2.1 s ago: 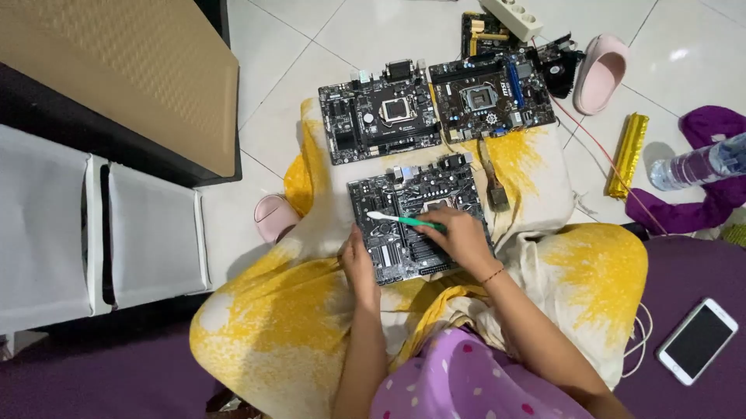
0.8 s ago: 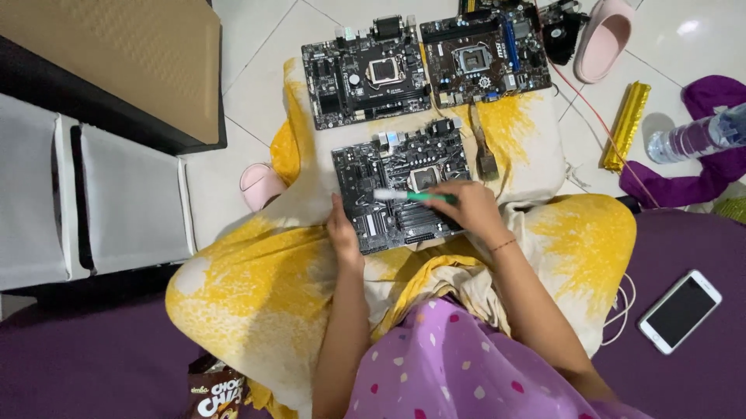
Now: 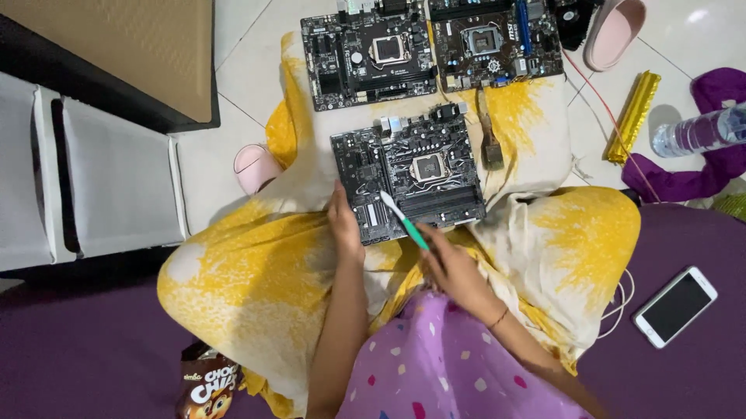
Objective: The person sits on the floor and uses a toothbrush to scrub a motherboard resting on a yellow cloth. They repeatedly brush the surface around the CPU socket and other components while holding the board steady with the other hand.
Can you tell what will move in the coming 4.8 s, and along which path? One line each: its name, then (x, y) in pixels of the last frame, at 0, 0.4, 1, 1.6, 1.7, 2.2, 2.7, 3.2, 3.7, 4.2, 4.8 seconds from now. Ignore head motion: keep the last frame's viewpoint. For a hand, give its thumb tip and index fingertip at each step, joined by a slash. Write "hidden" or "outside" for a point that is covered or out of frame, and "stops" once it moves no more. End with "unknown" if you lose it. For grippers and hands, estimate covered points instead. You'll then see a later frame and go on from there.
green and white toothbrush: (407, 223) (402, 234) (397, 241) (392, 232) (393, 234) (398, 228) (402, 240) (400, 247) (399, 245) (402, 241) (401, 248)
left hand: (339, 192)/(338, 185) (348, 183)/(342, 181) stops
right hand: (422, 259)/(415, 227) (412, 271)/(404, 242) (404, 279)/(404, 248) (395, 269)/(398, 241) (395, 272)/(397, 242) (402, 267)/(401, 232) (408, 281)/(407, 247) (408, 290)/(407, 255) (408, 286)/(407, 250) (409, 280)/(406, 246) (412, 287)/(408, 253)

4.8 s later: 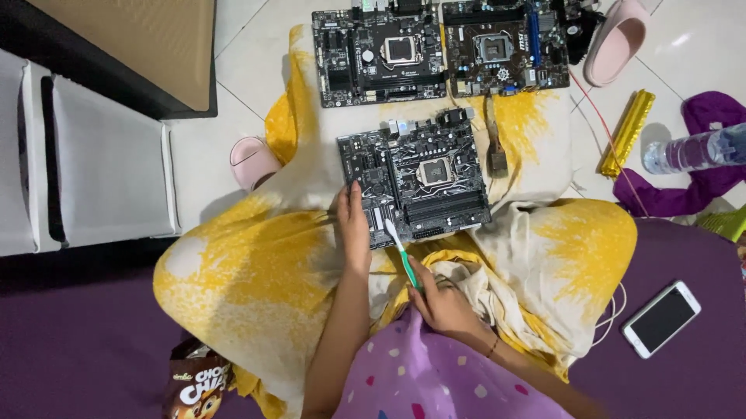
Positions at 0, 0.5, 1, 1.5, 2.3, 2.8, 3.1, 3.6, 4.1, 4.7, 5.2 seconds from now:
green and white toothbrush: (402, 254) (400, 247) (384, 235) (391, 235) (405, 250) (405, 249) (394, 257) (386, 253) (393, 260) (397, 256) (393, 251)
left hand: (356, 185)/(351, 183) (355, 189)/(348, 189) (352, 185)/(345, 187) (347, 189)/(346, 184) (350, 189)/(347, 183) (348, 195)/(345, 187) (347, 189)/(343, 184) (338, 193)/(339, 184) (327, 194)/(337, 185) (320, 195)/(339, 185) (319, 196)/(341, 188)
right hand: (411, 294)/(409, 259) (405, 287)/(404, 253) (392, 273)/(388, 243) (397, 268)/(396, 240) (414, 292)/(410, 259) (411, 286)/(410, 254) (411, 292)/(403, 261) (400, 292)/(392, 260) (417, 288)/(408, 267) (416, 278)/(409, 268) (413, 273)/(406, 266)

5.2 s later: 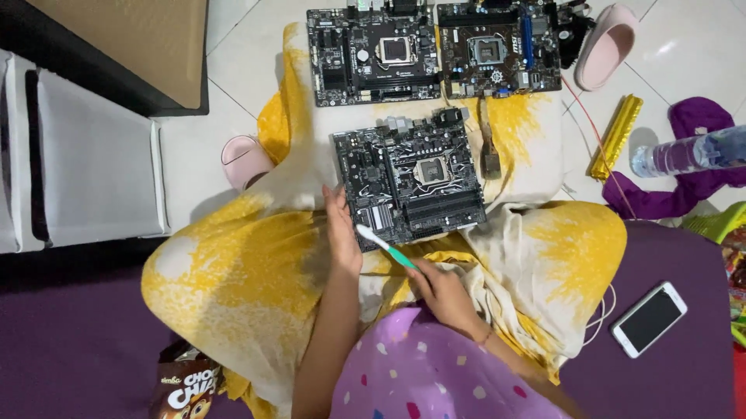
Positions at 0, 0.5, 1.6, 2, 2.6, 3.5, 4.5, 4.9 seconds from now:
green and white toothbrush: (390, 250) (419, 262) (447, 262) (446, 261) (507, 207) (500, 202) (477, 168) (473, 169)
left hand: (316, 194)/(338, 187) (330, 190)/(329, 182) (360, 187)/(342, 186) (359, 186)/(339, 189) (359, 185)/(337, 192) (344, 195)/(344, 189) stops
right hand: (410, 273)/(403, 265) (438, 288)/(432, 273) (459, 293)/(457, 273) (460, 291)/(455, 279) (515, 206)/(526, 214) (510, 187)/(523, 196) (468, 187)/(491, 181) (473, 188)/(484, 185)

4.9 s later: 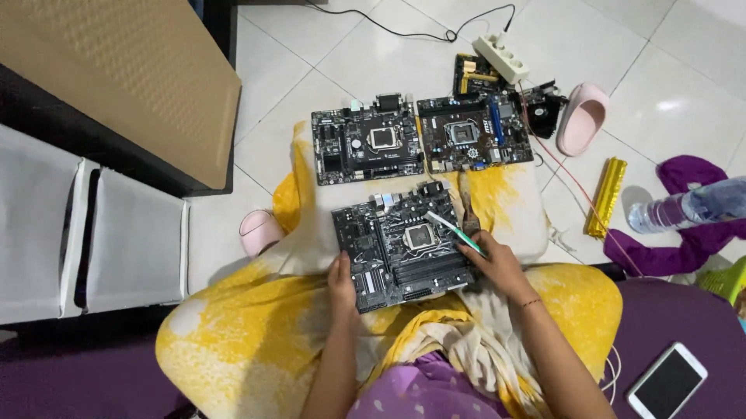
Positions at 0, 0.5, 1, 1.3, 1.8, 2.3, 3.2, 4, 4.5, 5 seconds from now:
green and white toothbrush: (457, 233) (464, 236) (469, 231) (467, 233) (466, 232) (388, 295) (433, 265) (465, 255) (441, 262) (439, 264)
right hand: (458, 250)/(469, 247) (462, 261)/(469, 249) (465, 259)/(480, 253) (463, 264)/(477, 254) (462, 252)/(477, 253) (411, 296)/(396, 281) (448, 269)/(443, 263) (472, 267)/(469, 256) (450, 267)/(450, 259) (448, 270)/(446, 261)

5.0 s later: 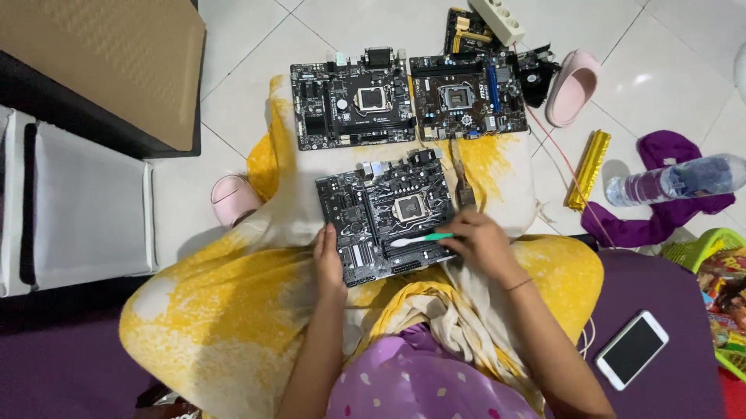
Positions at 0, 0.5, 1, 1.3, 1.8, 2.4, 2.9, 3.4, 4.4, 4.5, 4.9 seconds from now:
green and white toothbrush: (428, 237) (460, 234) (475, 234) (436, 241) (426, 246) (427, 245) (432, 249) (464, 243) (481, 229) (477, 232) (456, 233)
right hand: (436, 244)/(435, 235) (463, 246)/(464, 233) (481, 241)/(483, 230) (446, 248)/(443, 237) (437, 254)/(434, 243) (436, 253)/(434, 242) (442, 255)/(439, 245) (473, 253)/(473, 242) (493, 237)/(493, 227) (486, 240)/(485, 230) (463, 243)/(461, 231)

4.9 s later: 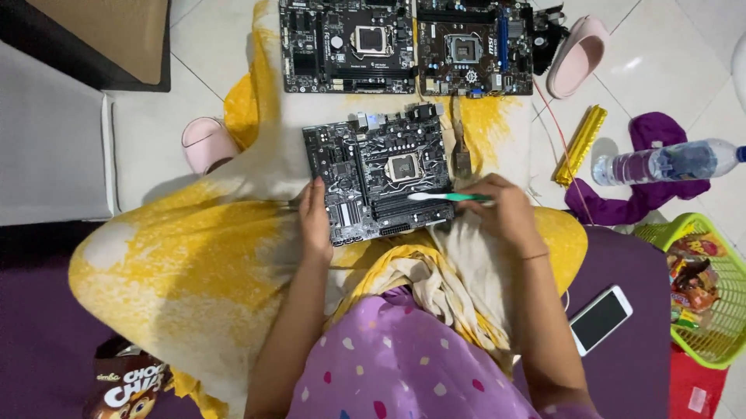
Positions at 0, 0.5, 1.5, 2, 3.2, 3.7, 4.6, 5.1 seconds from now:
green and white toothbrush: (449, 197) (442, 172) (448, 158) (443, 162) (438, 170) (448, 160) (455, 159) (437, 164)
black motherboard with white markings: (379, 175) (380, 176) (396, 173) (389, 173) (381, 176) stops
left hand: (317, 187)/(317, 181) (318, 184)/(313, 183) (344, 169)/(325, 177) (332, 174)/(326, 176) (326, 181)/(324, 178) (333, 168)/(311, 174) (328, 174)/(327, 171) (329, 174)/(329, 172)
right hand: (455, 207)/(454, 195) (452, 183)/(456, 173) (454, 164)/(457, 159) (444, 169)/(448, 162) (439, 177)/(447, 171) (453, 166)/(459, 158) (461, 165)/(467, 158) (441, 168)/(447, 162)

